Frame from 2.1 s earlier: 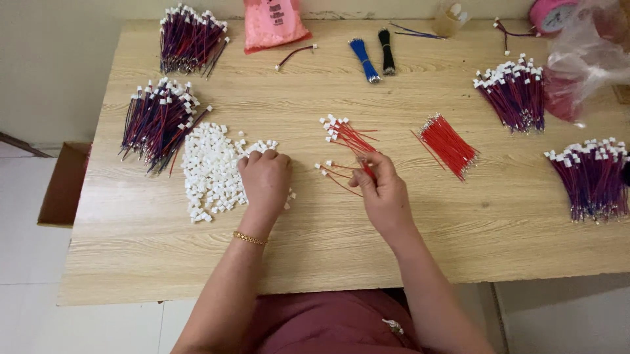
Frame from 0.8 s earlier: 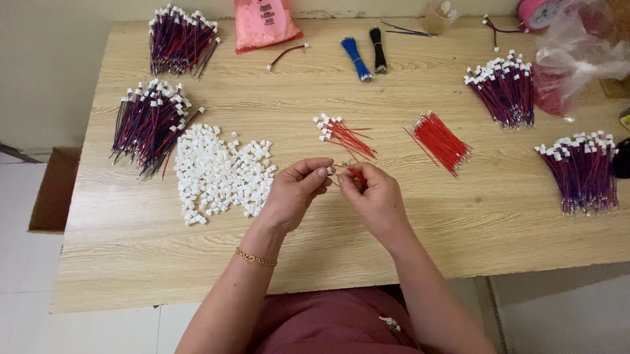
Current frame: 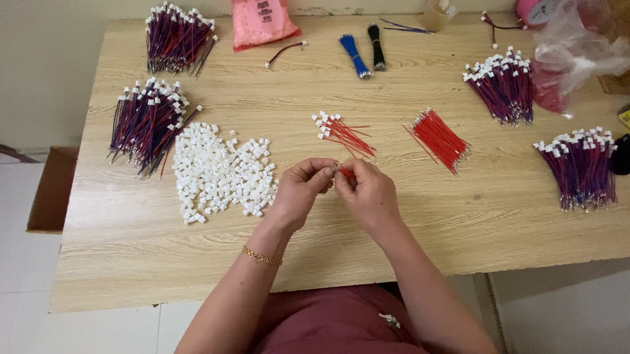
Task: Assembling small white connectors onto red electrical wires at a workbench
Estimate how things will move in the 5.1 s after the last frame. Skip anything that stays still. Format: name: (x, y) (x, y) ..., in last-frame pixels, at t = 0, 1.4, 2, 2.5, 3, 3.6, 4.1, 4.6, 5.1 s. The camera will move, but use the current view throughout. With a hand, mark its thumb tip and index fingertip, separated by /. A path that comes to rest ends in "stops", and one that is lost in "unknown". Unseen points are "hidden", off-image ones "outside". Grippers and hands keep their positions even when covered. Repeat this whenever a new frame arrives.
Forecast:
small bunch of red wires: (348, 174) (350, 175) (359, 170) (355, 173) (351, 173) (372, 161) (357, 169) (356, 171) (363, 165)
small white connector: hidden hidden (324, 162) (328, 169) (333, 175) hidden hidden hidden hidden
left hand: (332, 170)/(334, 163) (329, 171)/(330, 163) (325, 170)/(325, 156) (323, 169)/(329, 160) (331, 172)/(336, 164) (278, 154)/(277, 142) (276, 148)/(274, 141) (331, 168)/(333, 156) (335, 166)/(335, 160)
right hand: (337, 175)/(341, 172) (334, 175)/(335, 175) (342, 172)/(342, 169) (342, 175)/(342, 174) (339, 176)/(342, 177) (365, 158)/(357, 161) (349, 170)/(348, 170) (342, 172)/(343, 173) (347, 164)/(346, 171)

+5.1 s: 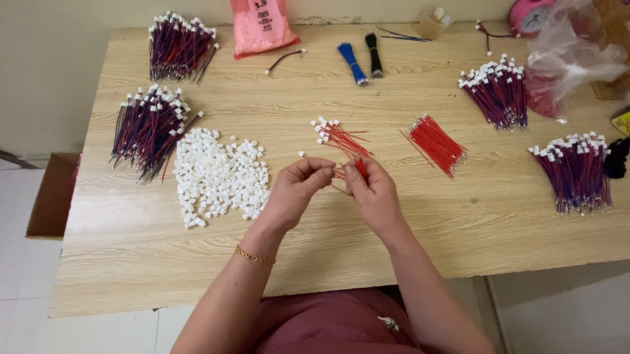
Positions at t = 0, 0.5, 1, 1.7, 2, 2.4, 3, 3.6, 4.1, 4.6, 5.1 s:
small bunch of red wires: (360, 168) (356, 174) (353, 177) (349, 176) (346, 173) (374, 164) (355, 172) stops
left hand: (333, 170)/(333, 164) (326, 170)/(331, 161) (324, 172)/(331, 164) (330, 171)/(334, 162) (327, 167)/(330, 160) (286, 166)/(285, 153) (302, 164)/(305, 158) (333, 168)/(334, 164) (319, 159)/(330, 160) (317, 160)/(325, 162) (320, 160)/(332, 168)
right hand: (345, 168)/(344, 174) (342, 175)/(342, 175) (339, 178)/(341, 178) (339, 178)/(342, 180) (335, 175)/(339, 177) (365, 158)/(358, 160) (347, 172)/(346, 173) (345, 171)/(341, 173) (341, 172)/(340, 175) stops

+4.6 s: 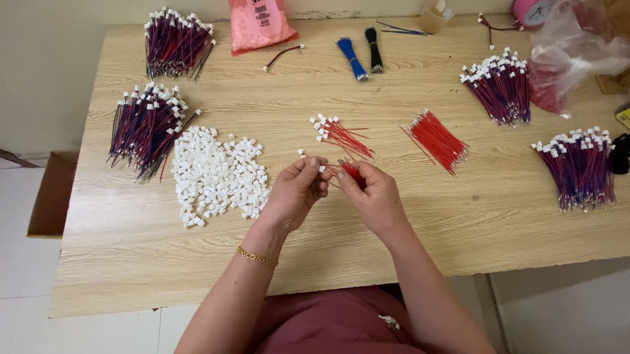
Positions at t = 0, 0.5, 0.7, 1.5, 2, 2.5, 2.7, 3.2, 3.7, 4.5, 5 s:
small bunch of red wires: (350, 171) (350, 174) (350, 173) (350, 174) (350, 178) (346, 175) (339, 170) (368, 154) (348, 171) (349, 184) (359, 179)
small white connector: (322, 168) (325, 172) (327, 173) (328, 176) (332, 177) (332, 172) (325, 167) hidden hidden hidden hidden
left hand: (315, 158)/(324, 161) (319, 159)/(331, 166) (321, 160)/(333, 168) (327, 164)/(336, 171) (329, 165)/(338, 172) (329, 171)/(334, 163) (319, 165)/(323, 158) (275, 147)/(274, 135) (263, 151)/(260, 149) (335, 184)/(334, 172) (339, 181)/(340, 169)
right hand: (337, 171)/(338, 177) (337, 174)/(339, 176) (338, 176)/(342, 178) (339, 178)/(340, 175) (339, 181)/(338, 180) (333, 177)/(335, 178) (331, 170)/(331, 175) (364, 157)/(360, 160) (346, 171)/(341, 175) (341, 185)/(339, 190) (348, 180)/(347, 180)

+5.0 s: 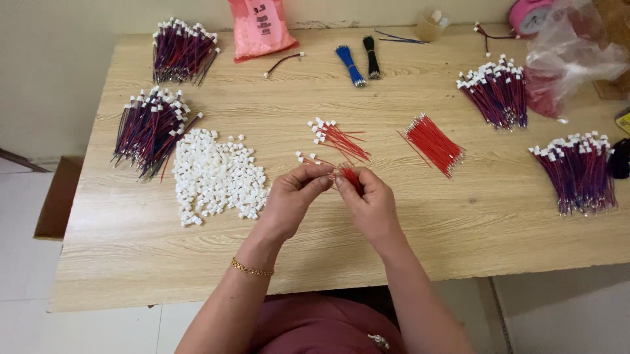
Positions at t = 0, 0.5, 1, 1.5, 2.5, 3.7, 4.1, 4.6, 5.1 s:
small bunch of red wires: (350, 177) (341, 180) (334, 181) (337, 179) (345, 182) (316, 181) (326, 160) (323, 182) (325, 188)
batch of red wires with white connectors: (317, 161) (317, 161) (317, 161) (317, 161) (317, 161) (324, 168) (327, 148) stops
small white connector: (332, 176) (320, 179) (321, 180) (312, 180) (295, 181) hidden hidden hidden hidden
left hand: (331, 179)/(333, 168) (315, 180)/(318, 169) (316, 178)/(320, 171) (320, 176)/(323, 172) (263, 170)/(263, 167) (287, 186)/(286, 173) (288, 179)/(293, 174) (299, 183)/(301, 179) (296, 187)/(301, 175)
right hand: (339, 178)/(339, 178) (331, 182)/(332, 180) (328, 183)/(332, 184) (330, 183)/(332, 181) (336, 182)/(335, 176) (311, 187)/(313, 183) (314, 164)/(314, 164) (311, 189)/(311, 182) (311, 192)/(314, 193)

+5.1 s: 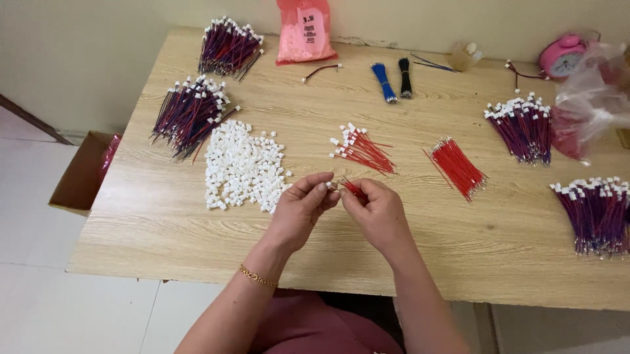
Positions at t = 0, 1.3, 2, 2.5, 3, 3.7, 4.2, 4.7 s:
small bunch of red wires: (354, 190) (346, 194) (367, 162) (348, 181) (354, 183) (355, 180) (353, 183) (362, 181)
small white connector: (329, 184) (330, 190) (333, 154) stops
left hand: (323, 186)/(329, 176) (325, 192)/(327, 184) (290, 171)/(289, 174) (328, 176)/(333, 170) (331, 179)/(333, 175) (334, 176)/(338, 173) (335, 176)/(339, 174) (330, 174)/(337, 174)
right hand: (341, 191)/(343, 193) (335, 196)/(338, 194) (359, 163)/(354, 159) (338, 182)/(338, 186) (335, 185)/(337, 185) (343, 177)/(341, 176) (342, 179)/(343, 182) (343, 179)/(346, 177)

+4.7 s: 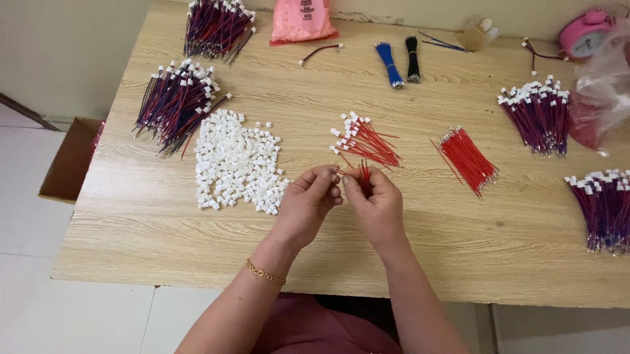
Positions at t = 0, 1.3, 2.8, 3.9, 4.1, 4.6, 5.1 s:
small bunch of red wires: (365, 180) (364, 181) (378, 167) (354, 184) (358, 183) (367, 185) (366, 189)
small white connector: hidden hidden hidden (324, 179) (324, 178) (337, 180) (337, 181)
left hand: (330, 172)/(337, 171) (328, 168)/(336, 167) (289, 185)/(287, 181) (325, 187)/(326, 173) (324, 187)/(323, 172) (332, 185)/(336, 173) (334, 185)/(340, 173)
right hand: (344, 178)/(348, 175) (348, 183)/(350, 185) (372, 170)/(369, 160) (342, 185)/(339, 183) (348, 183)/(348, 181) (353, 187)/(353, 183) (353, 188)/(356, 188)

